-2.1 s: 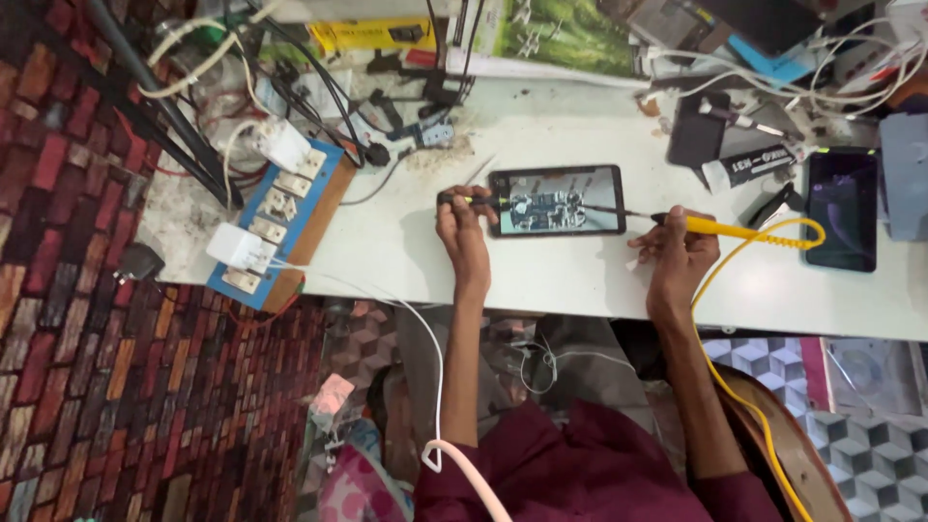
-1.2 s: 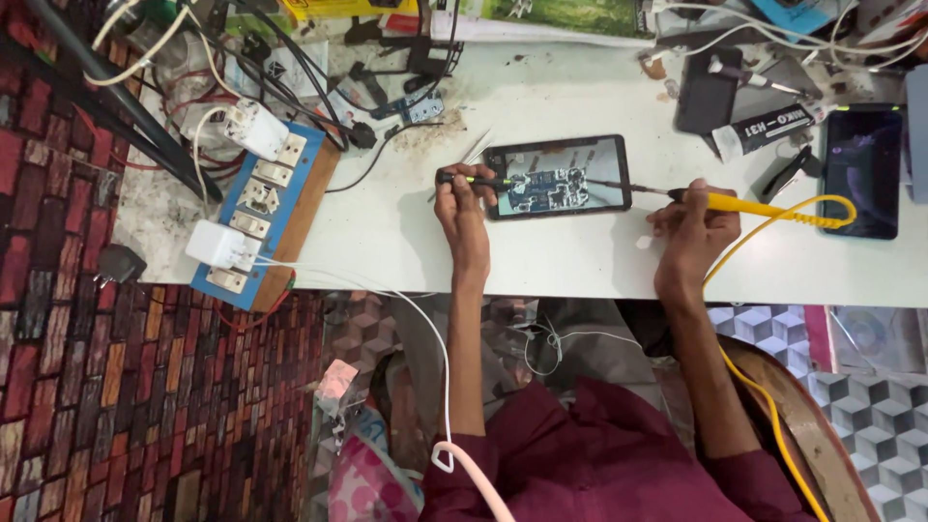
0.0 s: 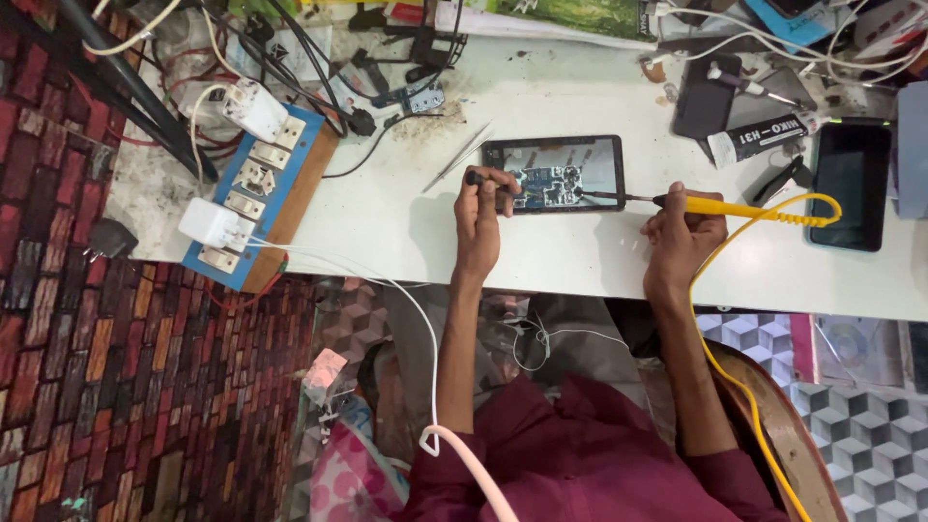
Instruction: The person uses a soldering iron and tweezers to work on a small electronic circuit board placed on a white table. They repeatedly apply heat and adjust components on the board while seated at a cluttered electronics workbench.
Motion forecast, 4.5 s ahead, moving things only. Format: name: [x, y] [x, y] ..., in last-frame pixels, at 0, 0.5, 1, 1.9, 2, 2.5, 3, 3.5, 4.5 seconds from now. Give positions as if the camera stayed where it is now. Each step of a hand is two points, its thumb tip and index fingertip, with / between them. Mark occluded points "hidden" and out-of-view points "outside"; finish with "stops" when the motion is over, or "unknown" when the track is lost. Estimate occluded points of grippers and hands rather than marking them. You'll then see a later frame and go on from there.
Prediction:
small black and yellow screwdriver: [486, 181] [484, 173] [486, 175] [488, 176] [488, 176] [485, 165] stops
left hand: [488, 180]/[504, 185] [488, 172]/[501, 179] [490, 174]/[505, 179] [492, 174]/[507, 178] [492, 172]/[507, 177] [492, 166]/[507, 173] [489, 159]/[505, 162] stops
right hand: [677, 183]/[675, 201] [709, 187]/[695, 203] [674, 187]/[677, 199] [686, 184]/[680, 196] [694, 184]/[685, 197] [680, 182]/[678, 194] [672, 185]/[676, 195] [695, 182]/[689, 191] [671, 191]/[687, 203]

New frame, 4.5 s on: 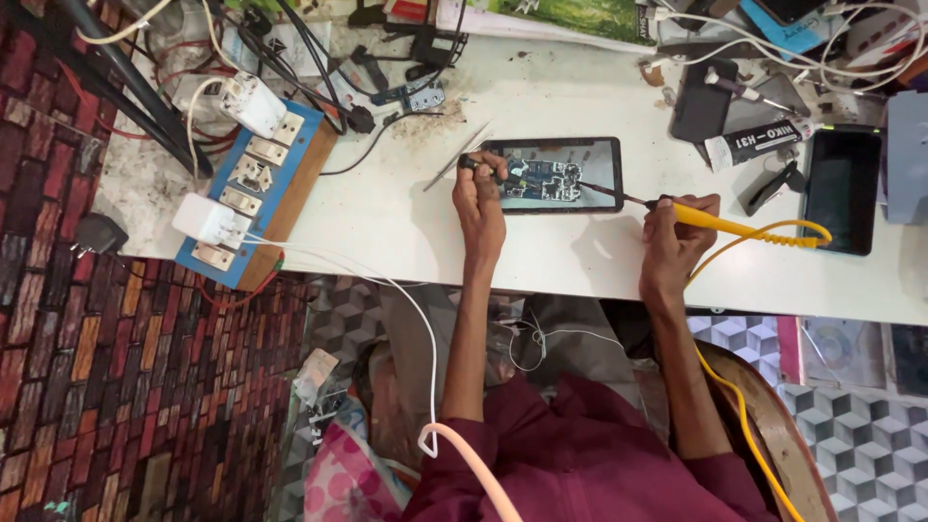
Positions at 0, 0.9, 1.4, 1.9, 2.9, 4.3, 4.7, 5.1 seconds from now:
yellow soldering iron: [695, 216] [695, 219] [695, 218] [697, 216] [695, 218] [728, 219] [726, 217] [720, 211]
right hand: [664, 199]/[680, 211] [666, 199]/[683, 213] [665, 199]/[678, 213] [668, 199]/[683, 215] [665, 198]/[677, 212] [716, 205]/[716, 191] [713, 201]/[710, 188] [699, 196]/[700, 190]

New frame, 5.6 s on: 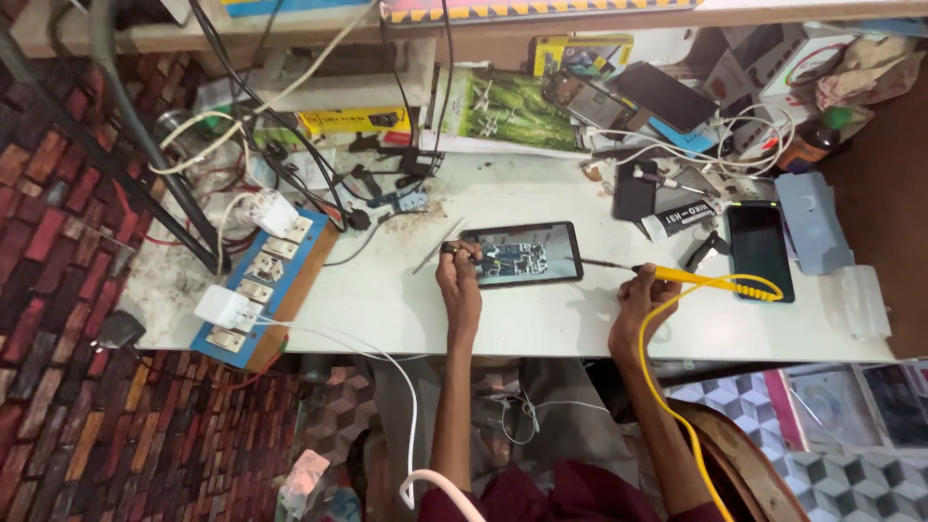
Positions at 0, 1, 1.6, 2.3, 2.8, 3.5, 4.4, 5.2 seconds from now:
yellow soldering iron: [670, 274] [644, 280] stops
right hand: [649, 265]/[649, 272] [616, 260]/[608, 267] [613, 260]/[603, 267] [610, 259]/[602, 268] [615, 260]/[606, 268] [608, 258]/[604, 267] [626, 256]/[624, 268] [614, 261]/[614, 269]

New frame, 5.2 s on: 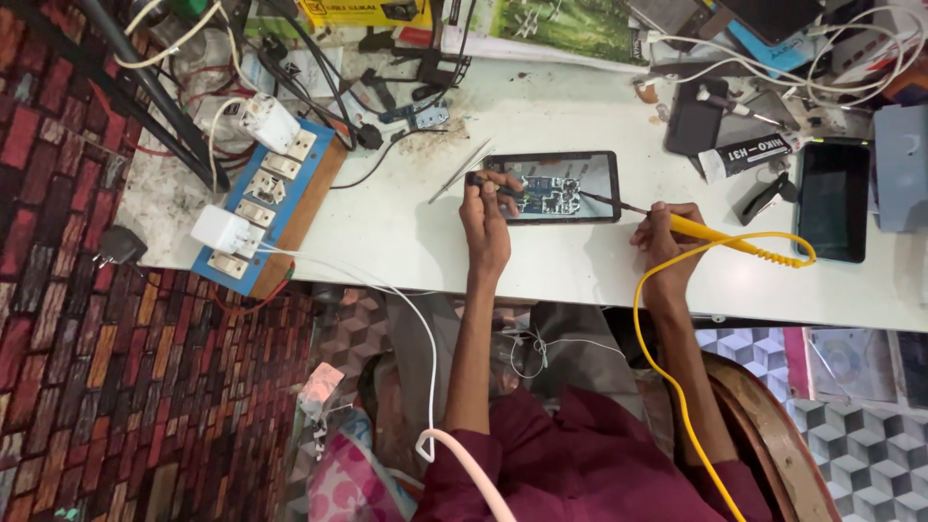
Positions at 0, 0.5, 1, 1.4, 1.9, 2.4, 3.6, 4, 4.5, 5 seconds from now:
yellow soldering iron: [689, 228] [686, 225] [684, 222] [684, 216] [685, 211] [681, 210] [656, 214] [658, 217] [661, 215] [657, 222]
small black and yellow screwdriver: [486, 184] [489, 184] [494, 174] [492, 163] [490, 167] [490, 164] [497, 165] [492, 168] stops
left hand: [487, 180]/[504, 184] [495, 183]/[508, 186] [499, 174]/[511, 182] [496, 162]/[506, 169] [497, 166]/[506, 173] [495, 166]/[505, 172] [502, 163]/[516, 173] [499, 168]/[512, 175] stops
right hand: [660, 203]/[658, 213] [656, 201]/[655, 213] [654, 201]/[655, 212] [654, 195]/[653, 208] [656, 189]/[656, 201] [654, 189]/[649, 200] [624, 204]/[635, 199] [625, 202]/[635, 199] [626, 197]/[635, 198] [621, 201]/[631, 206]

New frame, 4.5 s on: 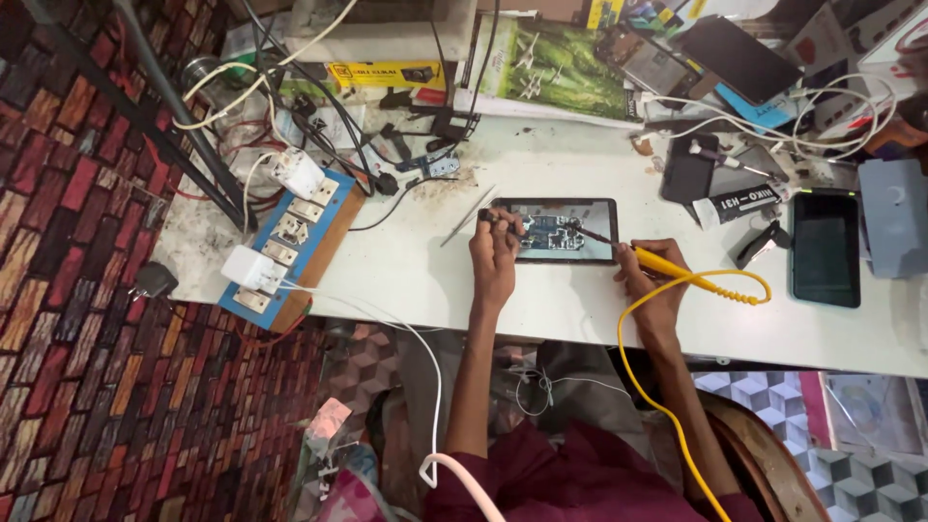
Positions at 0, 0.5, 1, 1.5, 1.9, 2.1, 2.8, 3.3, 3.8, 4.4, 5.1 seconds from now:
right hand: [623, 245]/[632, 246] [618, 249]/[628, 254] [629, 240]/[638, 245] [623, 241]/[631, 245] [622, 244]/[633, 245] [619, 246]/[630, 247] [614, 243]/[621, 247] [616, 242]/[624, 245] [616, 243]/[624, 246] [613, 243]/[621, 246] [648, 240]/[657, 230]

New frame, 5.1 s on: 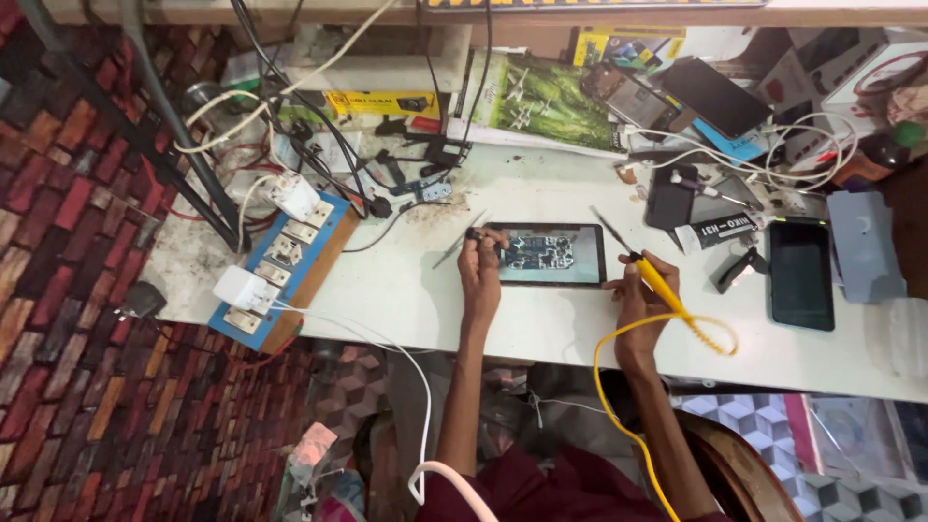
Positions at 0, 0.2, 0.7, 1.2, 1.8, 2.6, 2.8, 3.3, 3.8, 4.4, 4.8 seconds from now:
yellow soldering iron: [657, 283] [663, 279] [661, 288] [665, 288] [646, 286] [640, 281] [639, 279] [634, 277] [633, 278] [674, 277] [714, 288]
right hand: [633, 266]/[642, 257] [633, 268]/[636, 267] [631, 270]/[641, 270] [642, 268]/[641, 271] [614, 272]/[619, 261] [610, 267]/[614, 261] [610, 266]/[613, 259] [607, 267]/[613, 259] [607, 269]/[611, 262] [661, 261]/[646, 263] [694, 267]/[688, 277]

